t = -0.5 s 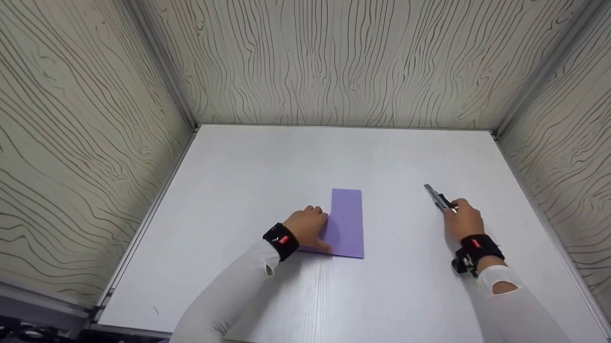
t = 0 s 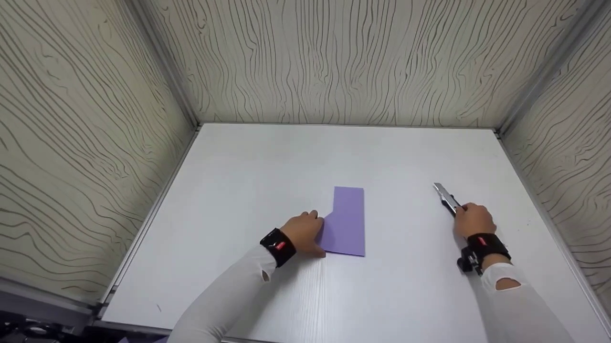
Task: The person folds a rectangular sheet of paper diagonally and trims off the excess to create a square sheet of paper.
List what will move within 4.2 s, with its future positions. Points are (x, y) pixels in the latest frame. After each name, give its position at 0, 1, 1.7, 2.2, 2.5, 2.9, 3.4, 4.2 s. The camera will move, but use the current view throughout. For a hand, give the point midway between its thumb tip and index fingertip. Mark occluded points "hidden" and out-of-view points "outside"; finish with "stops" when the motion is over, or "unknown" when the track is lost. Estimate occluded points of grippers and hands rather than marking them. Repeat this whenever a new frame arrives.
purple paper square with diagonal fold: (331, 233) (344, 231) (349, 227) (354, 220) (354, 220) (354, 218) (354, 216) (347, 217)
purple rectangular paper strip: (350, 220) (363, 216) (369, 209) (396, 208) (402, 208) stops
left hand: (329, 249) (343, 245) (347, 245) (341, 241) (344, 237) (345, 235) (346, 237) (336, 216)
right hand: (466, 218) (376, 221) (364, 234) (391, 228) (398, 227) (387, 220) (376, 223) (375, 220)

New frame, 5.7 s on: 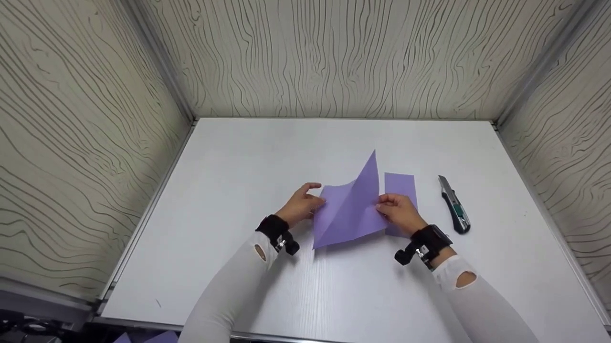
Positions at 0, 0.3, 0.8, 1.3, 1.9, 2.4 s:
left hand: (332, 202) (328, 207) (322, 208) (327, 215) (330, 219) (336, 229)
right hand: (382, 214) (386, 218) (384, 223) (384, 222) (373, 220) (355, 223)

